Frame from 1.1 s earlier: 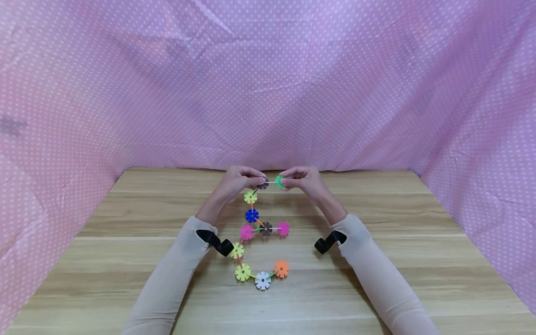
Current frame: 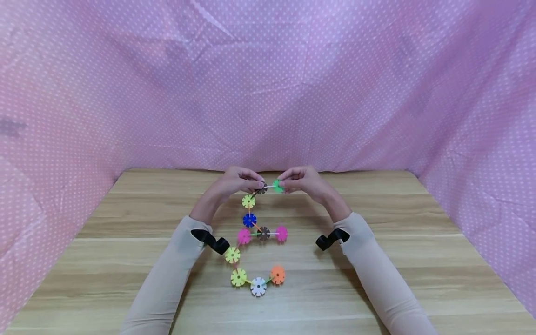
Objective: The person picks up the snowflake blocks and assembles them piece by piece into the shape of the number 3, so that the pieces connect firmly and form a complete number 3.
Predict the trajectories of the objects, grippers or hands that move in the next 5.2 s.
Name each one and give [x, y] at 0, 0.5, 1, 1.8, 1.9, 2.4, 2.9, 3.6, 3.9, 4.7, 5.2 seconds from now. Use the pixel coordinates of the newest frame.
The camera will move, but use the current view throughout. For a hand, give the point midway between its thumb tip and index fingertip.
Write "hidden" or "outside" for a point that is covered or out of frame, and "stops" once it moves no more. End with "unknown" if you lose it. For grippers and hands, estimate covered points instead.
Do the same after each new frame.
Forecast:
colorful snowflake block assembly shaped like a number 3: [255, 232] [257, 231] [262, 221] stops
left hand: [260, 184] [257, 181] [245, 195] [247, 218] [247, 217] [248, 213] [251, 212] [255, 209] [252, 205] [238, 212] [239, 208]
right hand: [277, 183] [278, 182] [287, 176] [292, 177] [295, 179] [304, 199] [309, 222] [309, 234] [310, 230] [304, 215] [304, 221]

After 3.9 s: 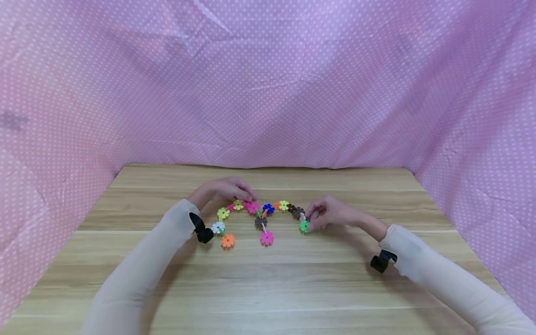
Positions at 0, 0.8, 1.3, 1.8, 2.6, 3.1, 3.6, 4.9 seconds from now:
colorful snowflake block assembly shaped like a number 3: [260, 215] [260, 215] [261, 215] [264, 215] [265, 215] [264, 217] [264, 216] [272, 218]
left hand: [250, 200] [236, 207] [237, 204] [246, 199] [247, 193] [226, 201] [229, 204] [249, 191]
right hand: [307, 225] [302, 211] [301, 217] [304, 230] [305, 229] [297, 218] [293, 225] [292, 243]

